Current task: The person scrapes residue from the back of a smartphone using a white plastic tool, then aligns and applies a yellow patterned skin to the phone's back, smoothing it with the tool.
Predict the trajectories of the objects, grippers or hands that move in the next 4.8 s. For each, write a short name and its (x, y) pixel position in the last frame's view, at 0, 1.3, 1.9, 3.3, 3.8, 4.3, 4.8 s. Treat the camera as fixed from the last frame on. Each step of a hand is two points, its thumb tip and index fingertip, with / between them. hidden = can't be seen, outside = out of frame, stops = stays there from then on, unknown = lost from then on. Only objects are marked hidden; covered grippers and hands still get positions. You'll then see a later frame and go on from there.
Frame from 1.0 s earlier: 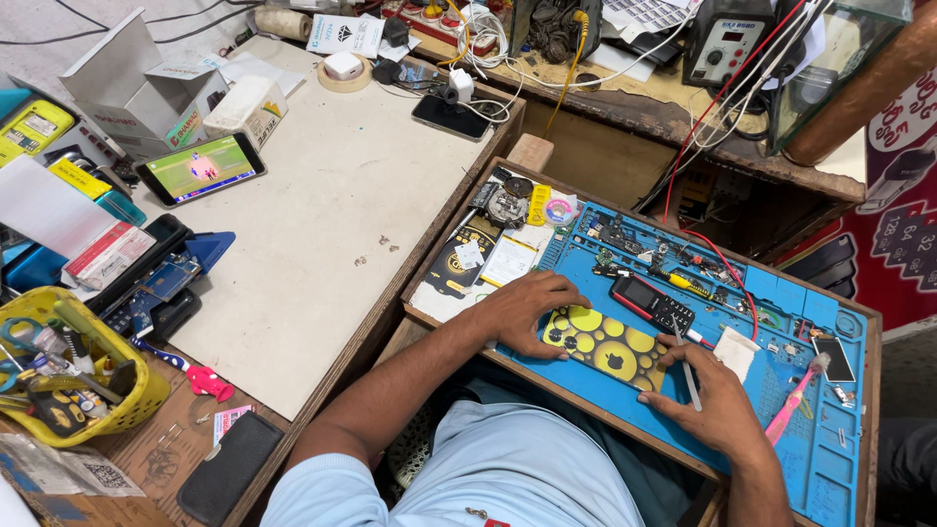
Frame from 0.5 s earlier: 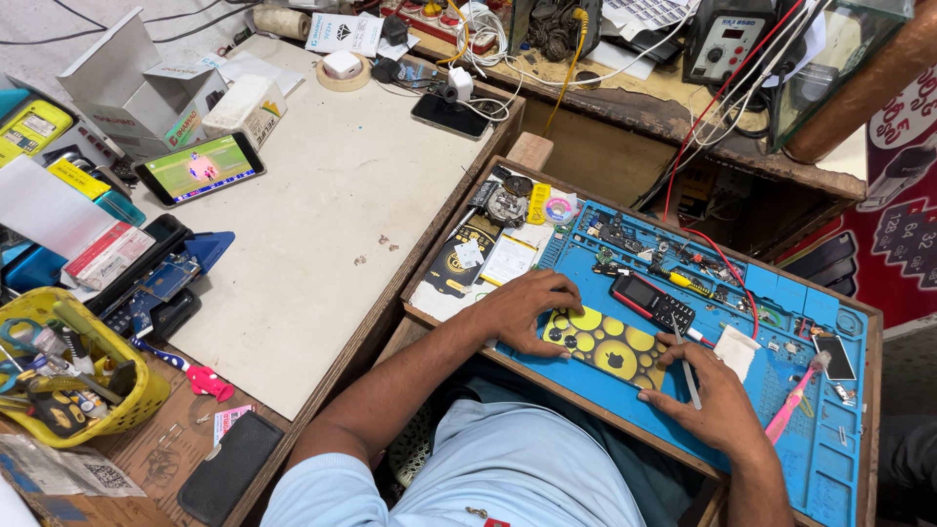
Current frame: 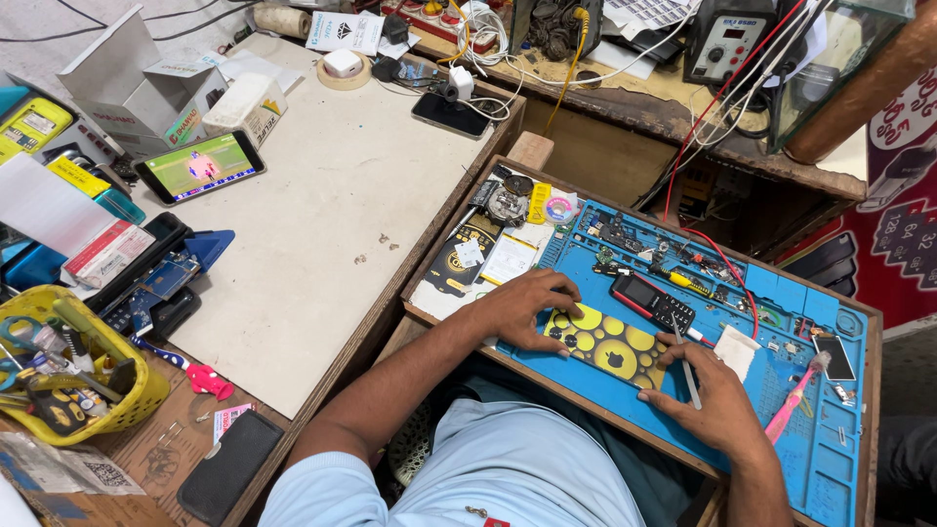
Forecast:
left hand: (562, 360)/(576, 318) (560, 338)/(576, 319) (561, 350)/(579, 310) (560, 307)/(573, 294) (550, 349)/(559, 305) (537, 370)/(558, 318) (539, 373)/(559, 320)

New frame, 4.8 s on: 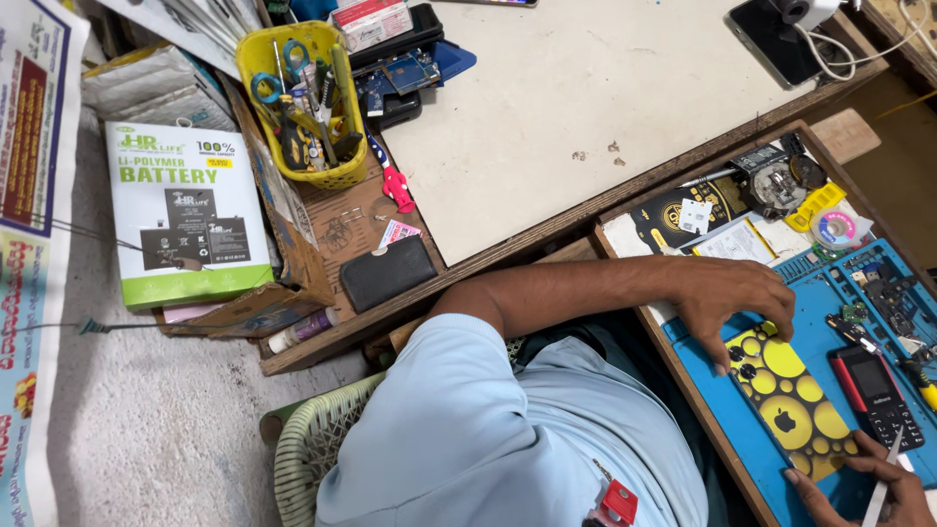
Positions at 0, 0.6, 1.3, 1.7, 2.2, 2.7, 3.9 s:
left hand: (716, 374)/(782, 341) (718, 373)/(786, 340) (722, 373)/(787, 339) (719, 373)/(794, 339) (723, 372)/(795, 340) (724, 374)/(795, 341) (755, 359)/(792, 340)

